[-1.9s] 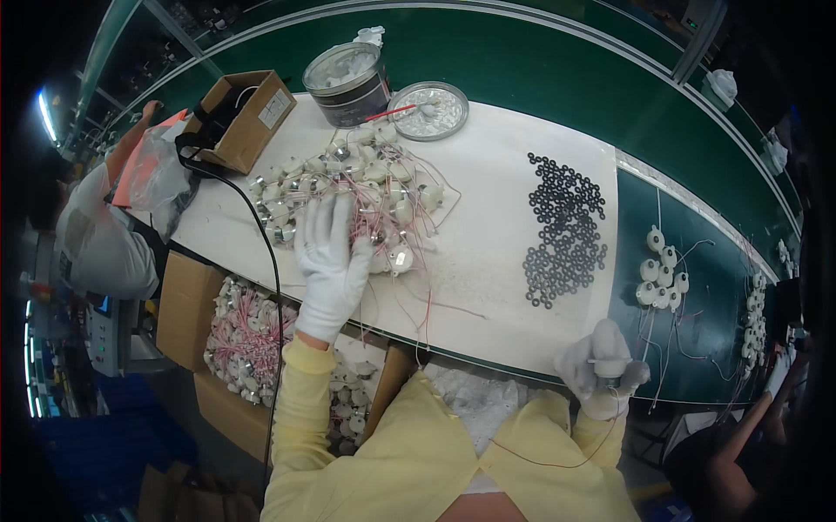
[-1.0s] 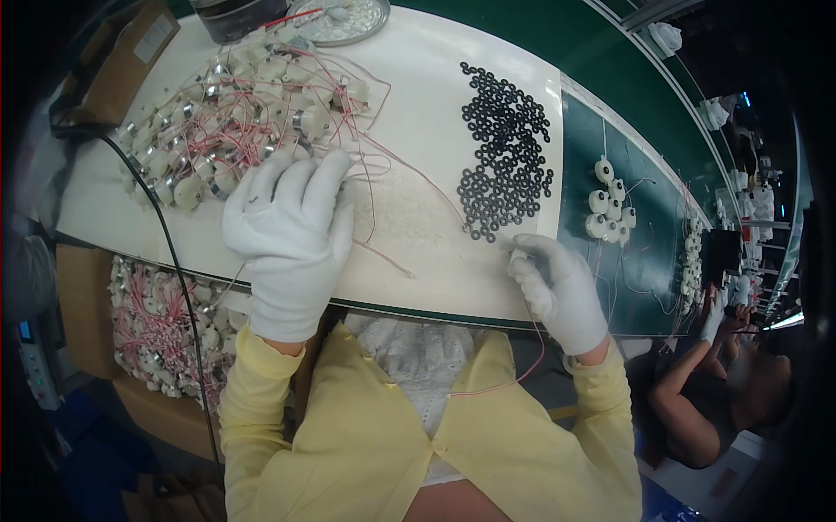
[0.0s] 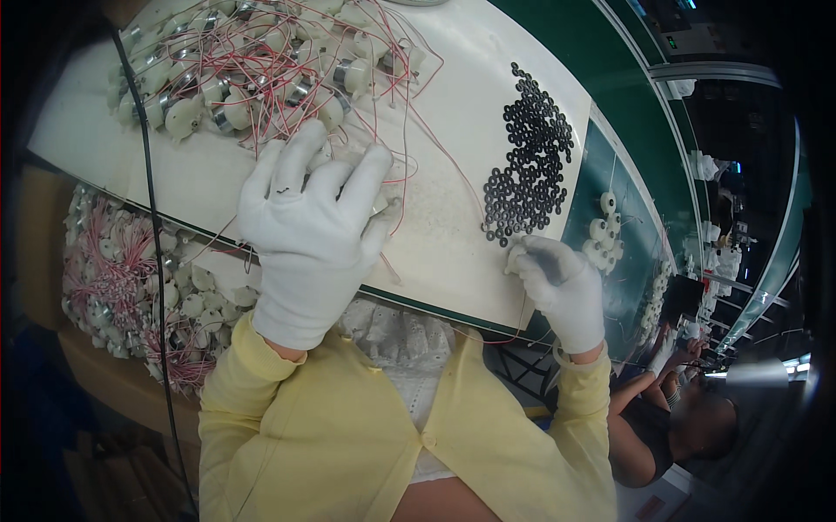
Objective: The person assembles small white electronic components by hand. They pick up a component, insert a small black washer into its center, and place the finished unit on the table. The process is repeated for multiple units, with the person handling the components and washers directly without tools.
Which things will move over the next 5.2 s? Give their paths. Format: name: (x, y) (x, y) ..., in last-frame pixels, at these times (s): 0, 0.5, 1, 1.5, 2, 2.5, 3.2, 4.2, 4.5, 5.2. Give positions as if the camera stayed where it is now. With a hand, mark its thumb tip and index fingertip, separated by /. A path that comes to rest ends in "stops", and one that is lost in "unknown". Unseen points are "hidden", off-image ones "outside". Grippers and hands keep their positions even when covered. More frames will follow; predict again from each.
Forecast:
white round motor with red wires: (517, 257) (520, 247) (521, 257) (544, 267) (551, 278) (587, 266) stops
white round motor with red wires: hidden hidden (399, 244) (393, 226) (386, 229) (408, 303) (581, 372) (527, 244) (521, 238) (519, 254)
white round motor with red wires: hidden hidden hidden hidden hidden hidden hidden (412, 211) (413, 214) (430, 247)
left hand: (369, 204)/(381, 149) (372, 201)/(379, 182) (392, 231)/(406, 195) (387, 231)/(390, 183) (380, 219)/(375, 186) (420, 296)/(402, 249) (486, 285)/(471, 269) (399, 203)/(409, 172) (401, 208)/(410, 176) (425, 249)/(436, 212)
right hand: (523, 265)/(523, 245) (523, 253)/(519, 234) (534, 267)/(521, 253) (543, 304)/(532, 280) (542, 281)/(562, 263) (467, 314)/(495, 274) (613, 357)/(559, 330) (525, 253)/(526, 225) (521, 248)/(523, 223) (519, 268)/(518, 242)

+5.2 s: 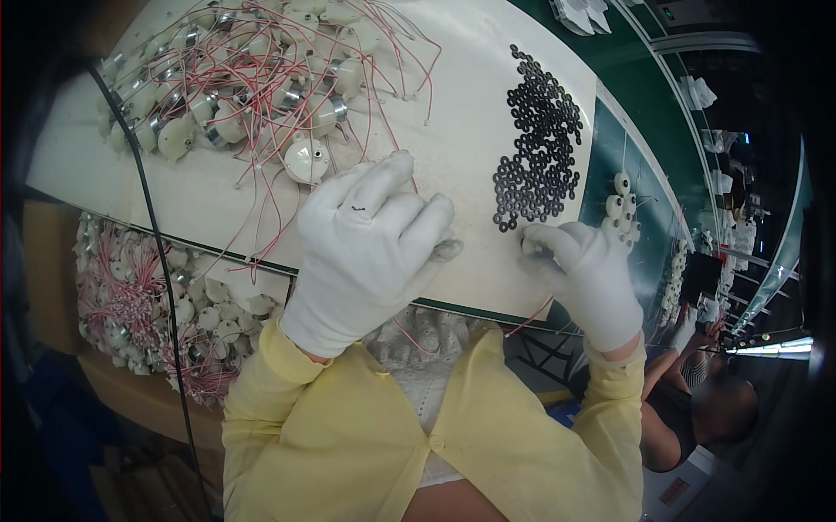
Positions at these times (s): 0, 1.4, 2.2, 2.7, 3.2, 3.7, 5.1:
white round motor with red wires: (534, 244) (594, 279) (613, 264) stops
white round motor with red wires: (441, 244) (400, 229) (520, 272) (581, 296) (550, 254) (525, 230) (535, 245)
left hand: (437, 246)/(445, 208) (403, 230)/(426, 198) (510, 307)/(546, 287) (359, 35)/(344, 16) (408, 123)/(413, 108) (416, 214)/(444, 170) (442, 227)/(454, 199)
right hand: (536, 257)/(532, 231) (581, 278)/(592, 271) (648, 338)/(645, 287) (606, 244)/(563, 297) (563, 237)/(545, 244) (527, 245)/(527, 211) (549, 289)/(539, 264)

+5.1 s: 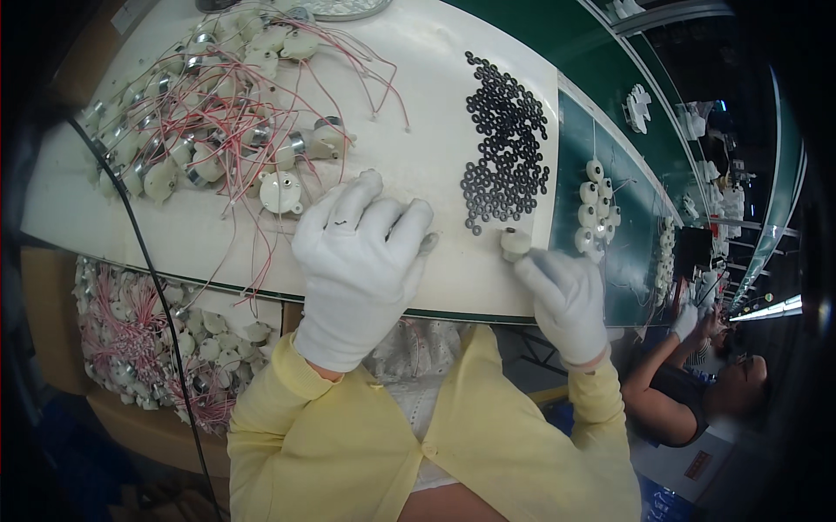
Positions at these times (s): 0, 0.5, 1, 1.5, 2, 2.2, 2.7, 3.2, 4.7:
white round motor with red wires: (515, 244) (523, 233) (504, 266) (508, 274) (600, 276) (602, 261) (604, 254) (607, 248) (607, 248)
white round motor with red wires: hidden (437, 240) (436, 242) (438, 240) (424, 241) (419, 240) (452, 282) (596, 294) (498, 243)
left hand: (417, 239)/(423, 210) (407, 231)/(418, 206) (403, 235)/(415, 210) (396, 234)/(410, 206) (385, 230)/(401, 204) (383, 229)/(397, 202) (399, 265)/(429, 234) (428, 160)/(424, 125) (426, 246)/(405, 230)
right hand: (535, 286)/(520, 262) (516, 259)/(530, 228) (519, 305)/(515, 293) (476, 288)/(498, 249) (574, 281)/(592, 255) (581, 268)/(598, 244) (630, 283)/(646, 266) (581, 234)/(523, 270) (502, 250)/(488, 227)

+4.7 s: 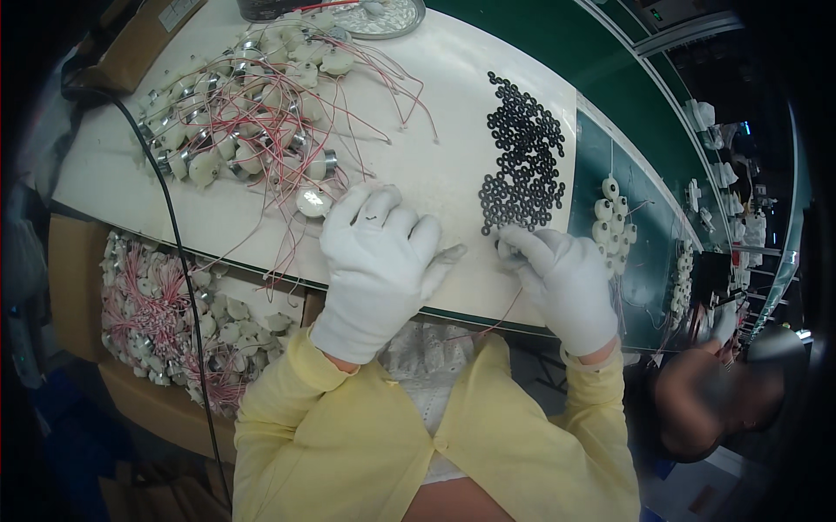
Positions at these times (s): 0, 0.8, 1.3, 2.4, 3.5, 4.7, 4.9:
white round motor with red wires: (509, 248) (536, 266) (537, 272) (616, 213) (630, 208) stops
white round motor with red wires: hidden hidden hidden (406, 250) (475, 308) (549, 255) (549, 251)
white round motor with red wires: (313, 200) (313, 200) (313, 200) (313, 200) (313, 200) (344, 193) (359, 203)
left hand: (445, 251)/(426, 233) (437, 248)/(430, 231) (423, 243)/(425, 228) (409, 240)/(419, 229) (493, 265)/(493, 205) (349, 196)/(355, 172) (366, 201)/(372, 178)
right hand: (516, 260)/(504, 237) (549, 261)/(552, 249) (527, 275)/(547, 257) (637, 233)/(625, 202) (451, 308)/(466, 268) (560, 251)/(549, 234) (556, 253)/(549, 232)

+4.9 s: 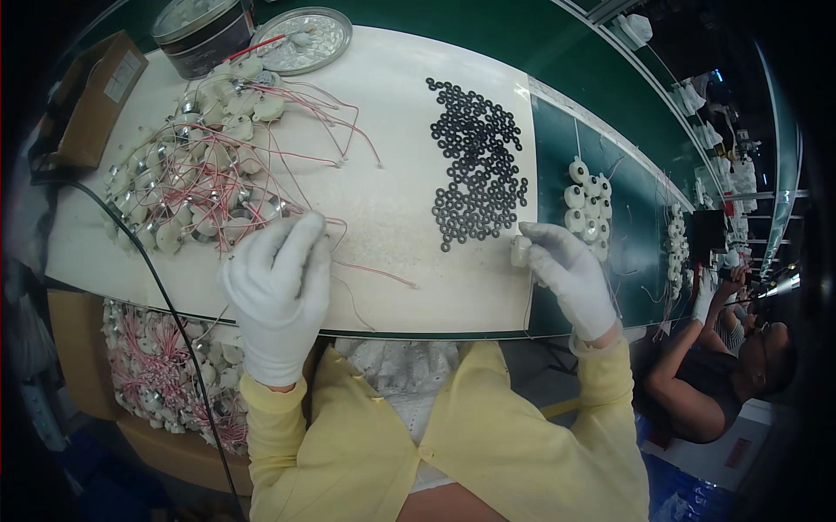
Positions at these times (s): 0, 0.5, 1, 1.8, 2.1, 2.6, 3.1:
white round motor with red wires: (521, 251) (505, 236) (507, 284) (515, 292) (533, 279) (525, 296) (523, 286)
white round motor with red wires: (308, 248) (330, 255) (335, 256) (328, 249) stops
left hand: (320, 241)/(318, 220) (340, 257)/(333, 221) (346, 263)/(334, 222) (332, 253)/(325, 213) stops
right hand: (528, 252)/(519, 230) (501, 248)/(507, 222) (497, 292)/(515, 278) (521, 285)/(520, 270) (516, 287)/(532, 261) (524, 293)/(523, 274) (523, 280)/(521, 267)

